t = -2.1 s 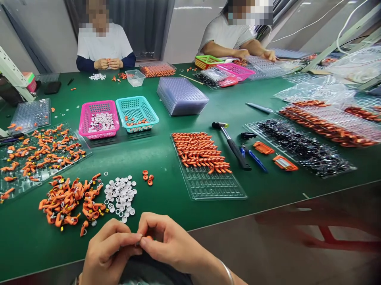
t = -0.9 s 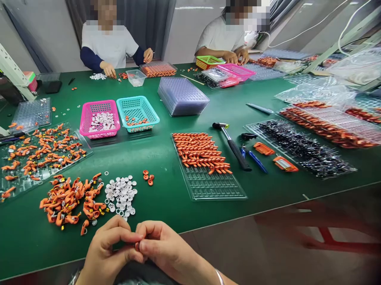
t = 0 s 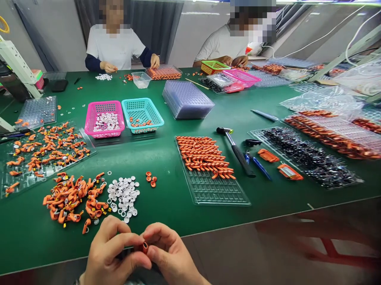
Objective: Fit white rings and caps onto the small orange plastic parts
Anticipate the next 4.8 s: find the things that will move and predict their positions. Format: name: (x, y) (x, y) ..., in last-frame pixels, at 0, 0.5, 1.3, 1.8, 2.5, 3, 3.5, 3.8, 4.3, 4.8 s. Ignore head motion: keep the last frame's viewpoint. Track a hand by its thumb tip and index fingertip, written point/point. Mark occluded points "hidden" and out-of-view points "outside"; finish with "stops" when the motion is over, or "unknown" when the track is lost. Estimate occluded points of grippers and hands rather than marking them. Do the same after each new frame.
small orange plastic earbud shell: (144, 247) (145, 246) (146, 247) (145, 249) (144, 252) (143, 251) (141, 241) (139, 241) (140, 238) (144, 240)
left hand: (151, 256)/(144, 243) (131, 247)/(145, 245) (133, 247)/(141, 247) (129, 249)/(141, 248) (139, 258)/(146, 241) (136, 246)/(143, 239) (135, 234)/(137, 222) (139, 238)/(136, 241) (136, 240)/(137, 244) (137, 245)/(135, 250)
right hand: (148, 253)/(147, 237) (148, 250)/(144, 241) (149, 252)/(146, 242) (148, 254)/(146, 245) (147, 257)/(150, 239) (146, 255)/(141, 236) (144, 248)/(139, 231) (142, 249)/(140, 232) (140, 247)/(139, 231) (135, 253)/(141, 240)

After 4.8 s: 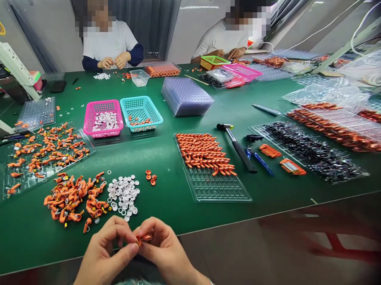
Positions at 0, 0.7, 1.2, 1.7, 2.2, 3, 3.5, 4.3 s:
small orange plastic earbud shell: (143, 238) (136, 241) (134, 243) (137, 240) (136, 237) (139, 234) (139, 231) (136, 239)
left hand: (137, 243)/(135, 249) (139, 239)/(135, 244) (133, 243)/(141, 237) (128, 237)/(134, 228) (128, 237)/(134, 229) (129, 242)/(137, 235) (131, 239)/(139, 232) (136, 240)/(133, 263)
right hand: (135, 252)/(141, 238) (134, 246)/(133, 241) (144, 249)/(135, 240) (145, 248)/(139, 245) (142, 242)/(134, 237) (140, 240)/(138, 232) (142, 236)/(141, 233) (142, 242)/(138, 239)

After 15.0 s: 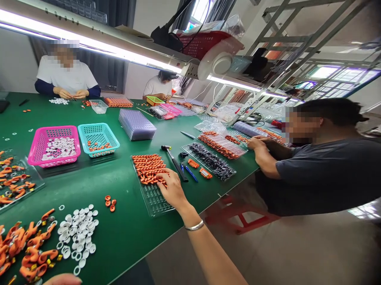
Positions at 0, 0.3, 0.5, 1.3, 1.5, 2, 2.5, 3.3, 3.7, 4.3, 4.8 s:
small orange plastic earbud shell: hidden hidden hidden (35, 254) (62, 277) outside outside (90, 284) outside outside outside
right hand: (159, 181)/(155, 177) (156, 187)/(154, 183) (137, 206)/(133, 204) (52, 249)/(46, 256) outside/(59, 278) outside outside outside outside outside (101, 279)/outside

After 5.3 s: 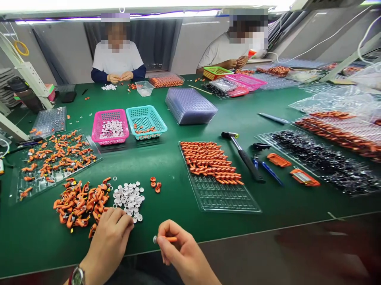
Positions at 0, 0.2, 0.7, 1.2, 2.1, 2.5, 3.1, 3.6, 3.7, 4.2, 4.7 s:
small orange plastic earbud shell: (167, 239) (162, 242) (156, 248) (157, 251) (153, 255) (154, 255) (152, 257) (142, 253) (145, 250) (148, 249) (167, 233)
small white plastic ring: hidden (135, 226) (143, 246) (143, 249) (141, 255) (139, 256) (139, 257) (137, 249) (144, 244) hidden hidden
left hand: (129, 222)/(133, 229) (132, 229)/(137, 229) (139, 246)/(146, 246) (144, 254)/(143, 250) (144, 257)/(141, 252) (144, 263)/(138, 251) (135, 263)/(130, 240) (132, 253)/(134, 244) (136, 255)/(137, 238) (144, 239)/(147, 245) (162, 232)/(166, 234)
right hand: (154, 234)/(161, 244) (148, 237)/(155, 248) (147, 244)/(149, 254) (149, 248)/(150, 259) (146, 255)/(149, 263) (145, 257)/(147, 262) (142, 259)/(144, 262) (139, 258)/(138, 251) (143, 259)/(142, 246) (150, 258)/(145, 246) (167, 237)/(164, 231)

